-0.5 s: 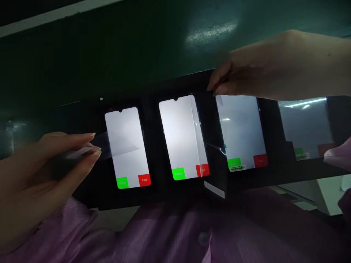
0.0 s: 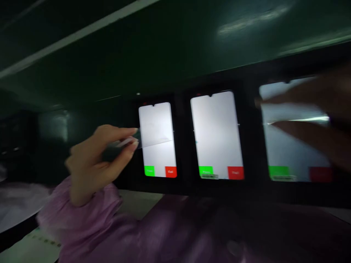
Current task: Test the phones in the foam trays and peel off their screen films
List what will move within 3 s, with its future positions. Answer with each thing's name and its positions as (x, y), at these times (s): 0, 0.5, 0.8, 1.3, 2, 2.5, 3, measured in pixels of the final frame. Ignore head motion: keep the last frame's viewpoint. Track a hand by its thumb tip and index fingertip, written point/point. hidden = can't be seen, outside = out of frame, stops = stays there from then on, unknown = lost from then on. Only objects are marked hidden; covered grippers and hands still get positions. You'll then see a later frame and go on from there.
clear screen film with barcode label: (143, 140) (164, 173) stops
left hand: (133, 146)/(135, 131) (143, 216)/(142, 190) (147, 218)/(143, 215) (189, 203)/(159, 161) (222, 181)/(188, 132) (141, 189)/(125, 158) (218, 203)/(216, 168)

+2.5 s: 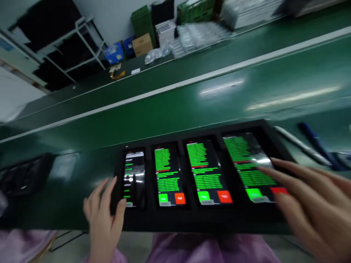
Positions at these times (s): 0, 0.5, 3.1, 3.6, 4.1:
left hand: (127, 193)/(121, 175) (162, 200)/(161, 180) (130, 195)/(125, 182) (131, 205)/(128, 188) (132, 206)/(132, 189)

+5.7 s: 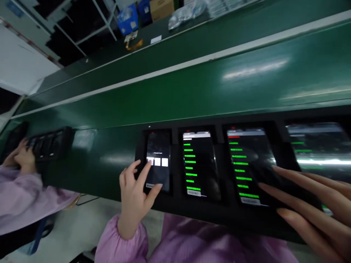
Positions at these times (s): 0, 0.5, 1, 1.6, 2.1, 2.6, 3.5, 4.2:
left hand: (156, 182)/(150, 164) (203, 201)/(187, 170) (207, 204)/(191, 175) (213, 208)/(199, 180) (206, 205)/(199, 181) (203, 202)/(199, 180) (204, 196)/(190, 168) (177, 198)/(164, 173)

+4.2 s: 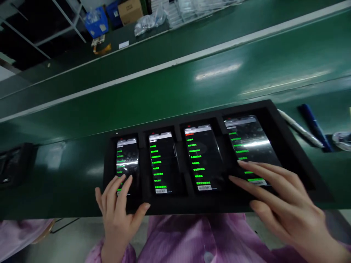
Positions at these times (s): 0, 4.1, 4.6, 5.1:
black foam tray with four phones: (184, 162) (177, 134) (173, 144) (173, 155)
left hand: (144, 198)/(130, 177) (105, 125)/(112, 126) (81, 187)/(101, 166) (98, 187)/(93, 177)

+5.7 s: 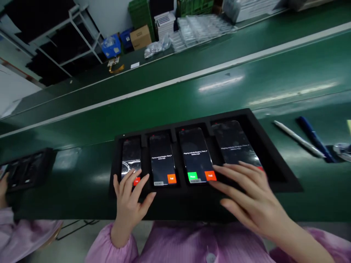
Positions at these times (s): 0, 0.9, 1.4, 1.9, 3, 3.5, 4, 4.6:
left hand: (149, 188)/(148, 177) (162, 197)/(157, 178) (124, 196)/(119, 181) (122, 155)/(124, 146) (124, 159)/(125, 150) (130, 160)/(128, 151) (128, 158)/(127, 148) (153, 157)/(155, 148)
right hand: (225, 193)/(213, 183) (217, 174)/(207, 172) unknown

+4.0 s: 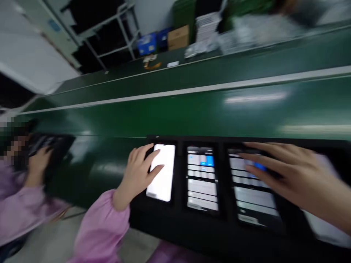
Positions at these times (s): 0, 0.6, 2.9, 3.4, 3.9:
black foam tray with four phones: (225, 184) (225, 184) (225, 184) (228, 127) (237, 103)
left hand: (163, 163)/(162, 150) (193, 170)/(194, 159) (179, 177)/(178, 149) (158, 141)/(145, 127) (161, 141)/(155, 139)
right hand: (246, 164)/(240, 153) (246, 172)/(236, 163) unknown

